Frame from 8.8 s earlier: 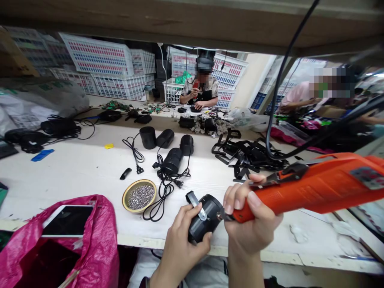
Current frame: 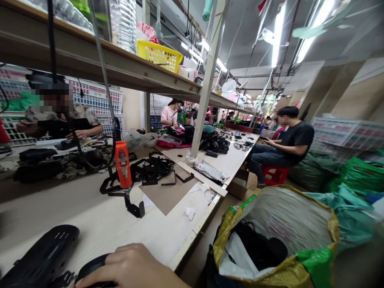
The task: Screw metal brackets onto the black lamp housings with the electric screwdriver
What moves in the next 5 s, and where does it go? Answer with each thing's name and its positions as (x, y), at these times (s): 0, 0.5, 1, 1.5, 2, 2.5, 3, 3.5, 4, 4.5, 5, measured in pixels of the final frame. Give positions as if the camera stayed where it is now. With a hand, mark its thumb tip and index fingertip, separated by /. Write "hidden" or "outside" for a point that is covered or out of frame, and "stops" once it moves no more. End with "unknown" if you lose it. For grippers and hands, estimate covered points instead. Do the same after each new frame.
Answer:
orange electric screwdriver: (123, 166) (123, 166) (123, 166) (123, 166) (123, 166) (123, 166) (123, 166) (123, 166) (114, 173) (107, 188) (129, 176)
black lamp housing with cord: (96, 272) outside outside outside (107, 287) (109, 286) (109, 284) outside outside stops
black metal bracket: hidden hidden (121, 264) (114, 279) (122, 275) (125, 271) (121, 277) (118, 274) (123, 275) stops
right hand: outside/(75, 285) (89, 279)/(93, 262) (101, 277)/(95, 269) outside/(84, 287) outside/(90, 285) (104, 282)/(96, 276) outside/(90, 286) (103, 258)/(94, 253) (121, 181)/(122, 177) (95, 208)/(109, 189) (118, 188)/(133, 177)

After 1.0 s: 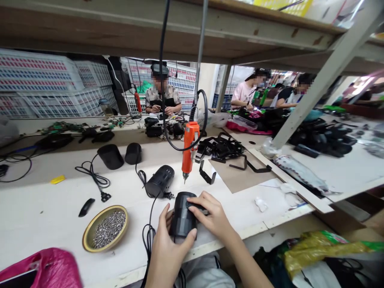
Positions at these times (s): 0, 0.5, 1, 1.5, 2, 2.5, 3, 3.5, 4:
orange electric screwdriver: (190, 148) (190, 148) (190, 148) (190, 148) (190, 148) (190, 148) (202, 141) (204, 150) (220, 146)
black lamp housing with cord: (183, 214) (188, 215) (189, 215) (191, 216) (190, 215) (189, 215) stops
black metal bracket: (198, 208) (194, 214) (198, 215) (200, 214) (198, 216) (198, 212) (201, 215) stops
left hand: (187, 226)/(168, 205) (192, 229)/(178, 204) (193, 232)/(180, 207) (194, 234)/(183, 207) (195, 232)/(184, 208) (195, 234)/(181, 207) (114, 222)/(116, 220) (113, 215)/(114, 219) (119, 220)/(123, 218)
right hand: (194, 207)/(188, 200) (188, 214)/(183, 206) (191, 214)/(185, 207) (195, 211)/(189, 205) (192, 213)/(187, 208) (197, 197)/(191, 191) (207, 149)/(203, 147) (194, 162)/(199, 153) (208, 154)/(219, 149)

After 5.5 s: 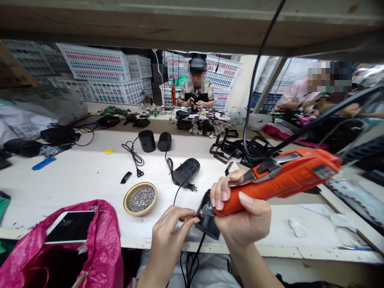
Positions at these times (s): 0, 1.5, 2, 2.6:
orange electric screwdriver: (276, 179) (289, 180) (290, 179) (280, 178)
left hand: (195, 218)/(194, 215) (220, 234)/(215, 200) (219, 233)/(214, 200) (217, 235)/(212, 199)
right hand: (240, 195)/(235, 181) (239, 190)/(241, 180) (236, 189)/(239, 179) (229, 186)/(233, 180)

